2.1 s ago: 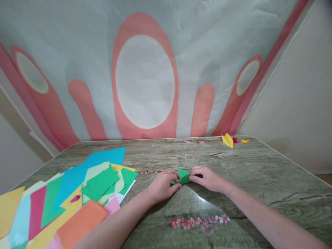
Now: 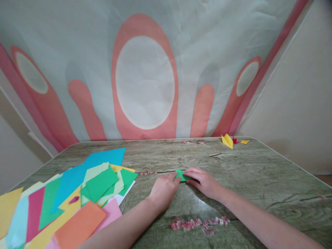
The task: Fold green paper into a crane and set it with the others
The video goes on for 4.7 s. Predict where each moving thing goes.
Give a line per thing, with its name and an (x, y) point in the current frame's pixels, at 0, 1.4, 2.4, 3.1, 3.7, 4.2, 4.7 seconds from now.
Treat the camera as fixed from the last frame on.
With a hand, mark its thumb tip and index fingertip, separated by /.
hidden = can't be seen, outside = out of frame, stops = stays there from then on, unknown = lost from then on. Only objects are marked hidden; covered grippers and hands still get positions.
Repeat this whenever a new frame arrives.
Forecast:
left hand: (177, 184)/(181, 180) (176, 183)/(180, 178) (181, 185)/(180, 179) (184, 187)/(181, 177) (188, 192)/(181, 178) (187, 187)/(180, 173) (187, 187)/(179, 173)

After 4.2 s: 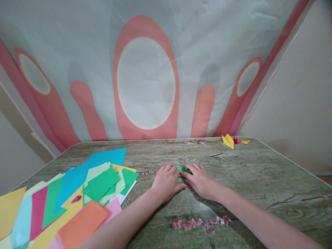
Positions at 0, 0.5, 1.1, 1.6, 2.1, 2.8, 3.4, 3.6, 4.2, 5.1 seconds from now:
left hand: (188, 187)/(180, 173) (188, 187)/(180, 173) (187, 186)/(180, 173) (187, 186)/(181, 172) (187, 186)/(181, 172) (187, 188)/(184, 180) (175, 187)/(174, 184) (172, 187)/(171, 186) (172, 187)/(171, 188) (178, 179)/(173, 172)
right hand: (187, 180)/(180, 174) (190, 182)/(181, 178) (191, 178)/(190, 179) (194, 176)/(194, 177) (190, 180)/(183, 175) (189, 179)/(181, 175) (190, 179)/(181, 175) (190, 179)/(182, 176) (193, 175)/(194, 178) (194, 173)/(188, 169)

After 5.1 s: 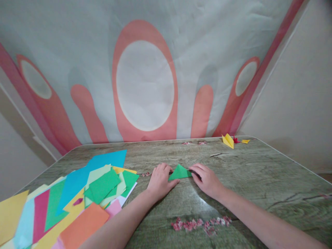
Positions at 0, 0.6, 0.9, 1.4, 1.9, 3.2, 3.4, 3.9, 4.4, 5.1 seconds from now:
green origami paper: (180, 172) (183, 173) (183, 173) (183, 173) (184, 173) (184, 179) stops
left hand: (178, 180)/(173, 174) (175, 180)/(176, 179) (174, 179)/(178, 178) (180, 183)/(182, 183) (179, 181)/(181, 183) (177, 177)/(179, 174) (181, 181)/(184, 179) (188, 193)/(191, 183) (189, 194)/(191, 183) (187, 189)/(191, 183)
right hand: (194, 174)/(188, 169) (191, 176)/(189, 178) (192, 174)/(189, 179) (193, 174)/(186, 173) (195, 176)/(186, 172) (191, 176)/(193, 179) (190, 176)/(192, 178) (192, 175)/(193, 177) (192, 175)/(191, 175) (190, 178)/(190, 176)

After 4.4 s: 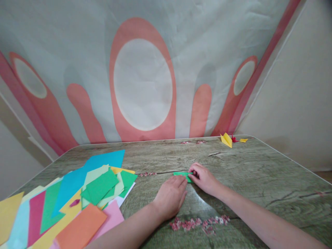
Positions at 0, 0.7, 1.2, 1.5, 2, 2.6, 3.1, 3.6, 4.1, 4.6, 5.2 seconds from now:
left hand: (187, 193)/(190, 182) (185, 189)/(190, 183) (182, 184)/(185, 181) (182, 184)/(185, 182) (182, 185)/(184, 181) (182, 185)/(185, 180) (182, 184)/(184, 180) stops
right hand: (191, 175)/(189, 175) (188, 177)/(188, 176) (188, 178)/(188, 177) (188, 178)/(188, 177) (188, 178)/(189, 177) (189, 177)/(190, 177) (189, 178)/(189, 177) (187, 183)/(189, 177) (190, 186)/(190, 176) (190, 184)/(189, 176) (190, 183)/(189, 176)

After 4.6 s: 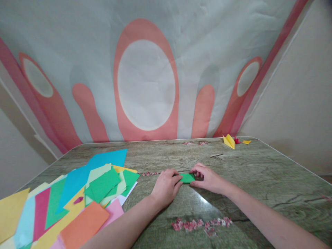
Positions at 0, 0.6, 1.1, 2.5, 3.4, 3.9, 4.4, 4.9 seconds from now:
left hand: (182, 183)/(185, 179) (182, 183)/(184, 179) (182, 183)/(184, 179) (183, 184)/(183, 178) (182, 189)/(182, 182) (182, 190)/(183, 182) (184, 191)/(185, 182) (178, 188)/(174, 186)
right hand: (192, 185)/(191, 176) (192, 184)/(191, 177) (191, 182)/(190, 176) (192, 183)/(183, 181) (191, 186)/(185, 182) (199, 184)/(197, 185) (191, 186)/(189, 184) (193, 185)/(191, 185)

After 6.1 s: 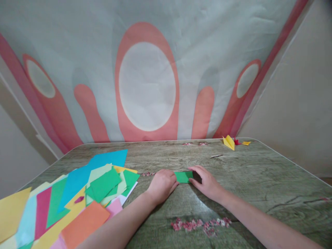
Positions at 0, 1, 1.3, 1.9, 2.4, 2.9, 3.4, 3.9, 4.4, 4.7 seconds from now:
left hand: (180, 183)/(175, 183) (181, 184)/(181, 174) (181, 185)/(180, 169) (180, 184)/(181, 166) (178, 181)/(180, 167) (176, 180)/(180, 166) (179, 190)/(183, 188) (181, 183)/(182, 184) (176, 174)/(178, 171) (176, 174)/(178, 169)
right hand: (192, 178)/(188, 170) (195, 177)/(187, 171) (194, 178)/(186, 172) (193, 179)/(186, 177) (192, 181)/(186, 176) (194, 183)/(184, 182) (193, 183)/(185, 178) (192, 181)/(190, 183) (190, 172)/(196, 181) (190, 172)/(192, 176)

